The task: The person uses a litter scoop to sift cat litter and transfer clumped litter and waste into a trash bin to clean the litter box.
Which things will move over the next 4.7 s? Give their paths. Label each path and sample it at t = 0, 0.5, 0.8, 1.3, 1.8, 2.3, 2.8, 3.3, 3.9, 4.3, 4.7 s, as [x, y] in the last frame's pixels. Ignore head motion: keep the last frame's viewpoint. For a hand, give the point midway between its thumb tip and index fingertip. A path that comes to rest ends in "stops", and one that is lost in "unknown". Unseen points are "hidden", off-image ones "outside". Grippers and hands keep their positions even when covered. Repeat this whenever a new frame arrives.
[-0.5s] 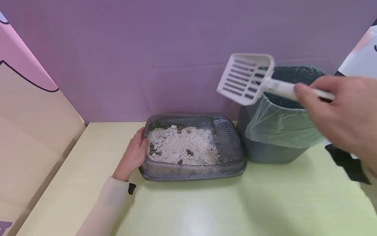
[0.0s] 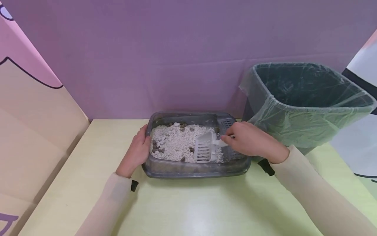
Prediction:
white slotted litter scoop: [206, 146] [185, 152] [179, 150] [183, 134] [182, 131] [181, 132] [188, 121] [189, 127] [186, 134] [182, 140] [181, 140]
right hand: [231, 145] [206, 159] [203, 156] [212, 149] [211, 148] [211, 148] [215, 142] [215, 142] [213, 147] [212, 152] [211, 151]

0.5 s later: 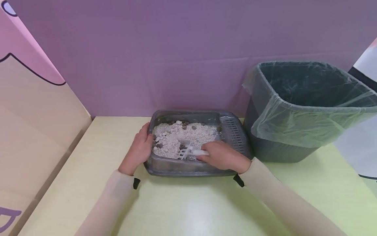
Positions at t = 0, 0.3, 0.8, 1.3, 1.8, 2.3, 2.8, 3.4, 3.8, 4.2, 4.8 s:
white slotted litter scoop: [187, 150] [181, 148] [185, 133] [184, 130] [183, 131] [190, 120] [191, 126] [188, 132] [184, 138] [183, 139] [193, 136]
right hand: [208, 157] [205, 154] [215, 148] [214, 147] [214, 147] [217, 141] [218, 141] [215, 146] [214, 151] [213, 150] [220, 143]

